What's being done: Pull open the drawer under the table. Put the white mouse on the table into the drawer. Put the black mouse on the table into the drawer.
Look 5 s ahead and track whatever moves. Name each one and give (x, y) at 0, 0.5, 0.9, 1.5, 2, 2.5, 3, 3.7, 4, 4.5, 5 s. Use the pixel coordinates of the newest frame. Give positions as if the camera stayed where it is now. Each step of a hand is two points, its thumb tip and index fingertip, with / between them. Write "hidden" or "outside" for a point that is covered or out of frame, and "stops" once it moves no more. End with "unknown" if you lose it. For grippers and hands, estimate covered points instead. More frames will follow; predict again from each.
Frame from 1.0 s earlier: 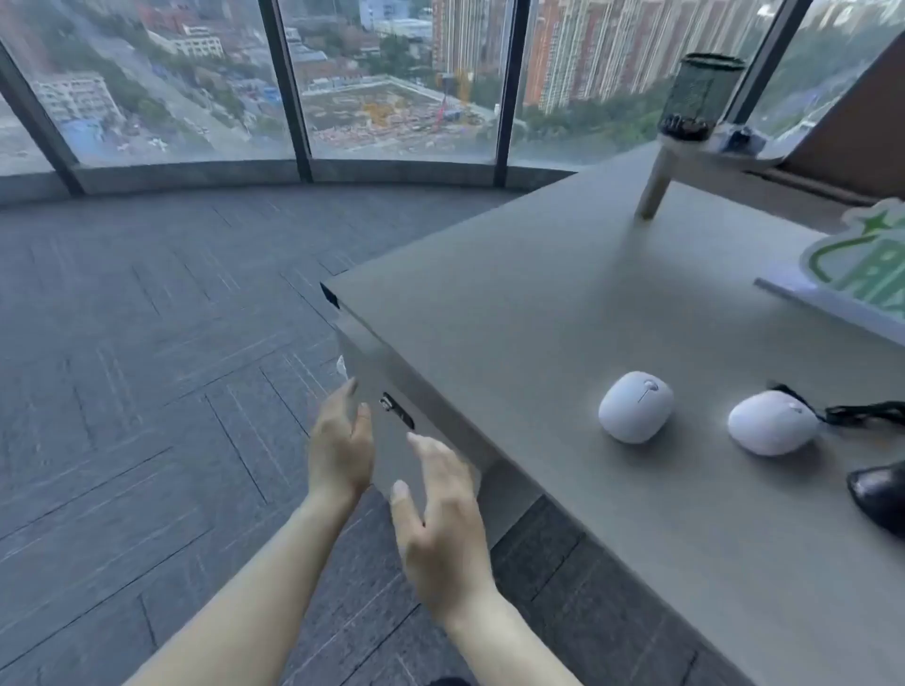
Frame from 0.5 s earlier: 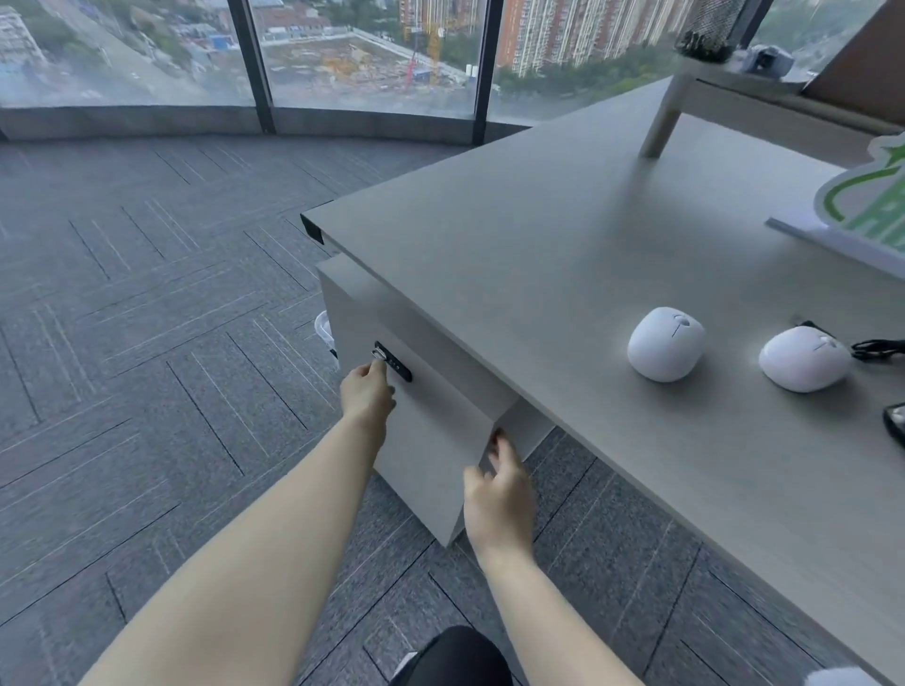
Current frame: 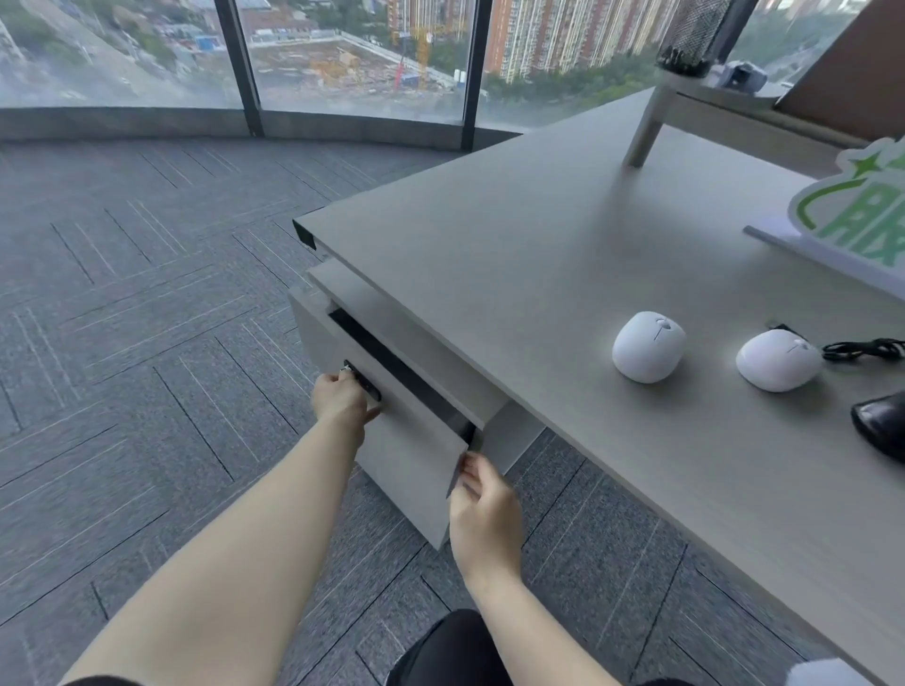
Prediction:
gray desk drawer: (385, 389) (315, 466) (274, 491) (267, 481) stops
white wireless mouse: (649, 347) (649, 347) (649, 347) (649, 347) (661, 340) (313, 366) (277, 440) (281, 460) stops
white wireless mouse: (778, 361) (778, 361) (778, 361) (778, 361) (773, 351) (438, 354) (406, 401) (377, 443) stops
black wired mouse: (882, 424) (882, 424) (882, 424) (882, 424) (882, 424) (882, 424) (882, 424) (882, 424) (882, 424) outside (544, 150)
left hand: (347, 372)/(354, 378) (182, 483)/(199, 480) (76, 562)/(103, 554) (483, 371)/(483, 342) (677, 359)/(659, 309) (341, 383)/(297, 347) (283, 448)/(268, 430) (539, 330)/(549, 306) (900, 436)/(865, 374) outside (636, 187)/(565, 72)
right hand: (462, 485)/(456, 452) (326, 648)/(293, 627) outside (699, 402)/(698, 344) (724, 354)/(739, 338) (443, 385)/(433, 313) (350, 438)/(351, 405) (677, 330)/(658, 294) outside outside (877, 297)/outside

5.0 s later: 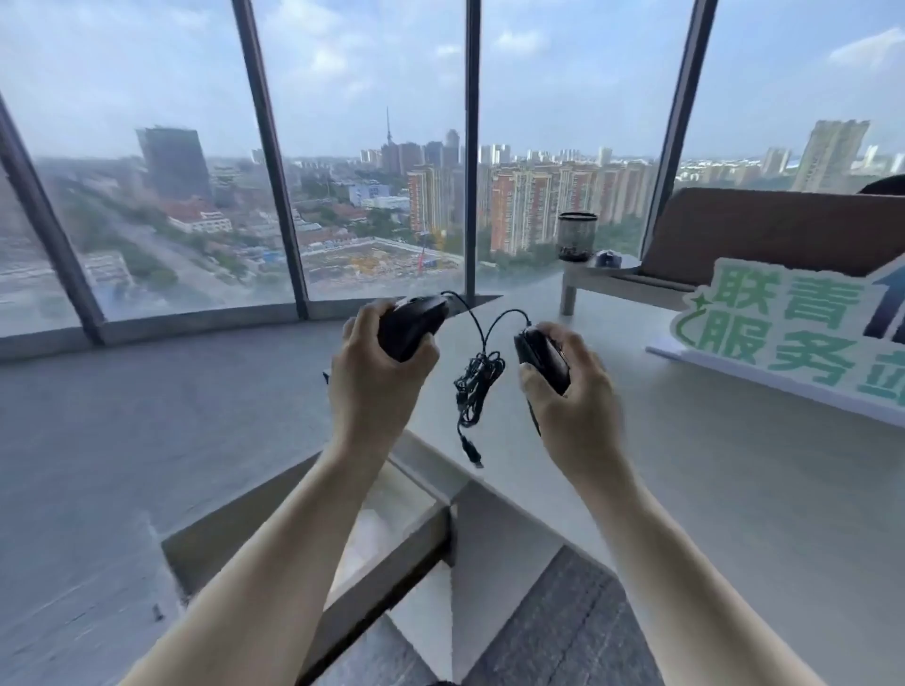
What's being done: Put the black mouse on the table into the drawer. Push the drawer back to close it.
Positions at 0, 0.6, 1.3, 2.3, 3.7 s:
gray desk drawer: (318, 566) (318, 566) (318, 566) (336, 534) (397, 483)
black wired mouse: (407, 327) (237, 532) (242, 621) (289, 577) hidden
long black wired mouse: (542, 364) (304, 517) (297, 588) (347, 548) hidden
left hand: (429, 337)/(403, 304) (244, 533)/(228, 507) (247, 547)/(242, 541) (248, 593)/(256, 563) (394, 502)/(389, 482)
right hand: (524, 366)/(528, 327) (305, 525)/(316, 498) (302, 549)/(306, 544) (273, 659)/(299, 639) (439, 520)/(445, 525)

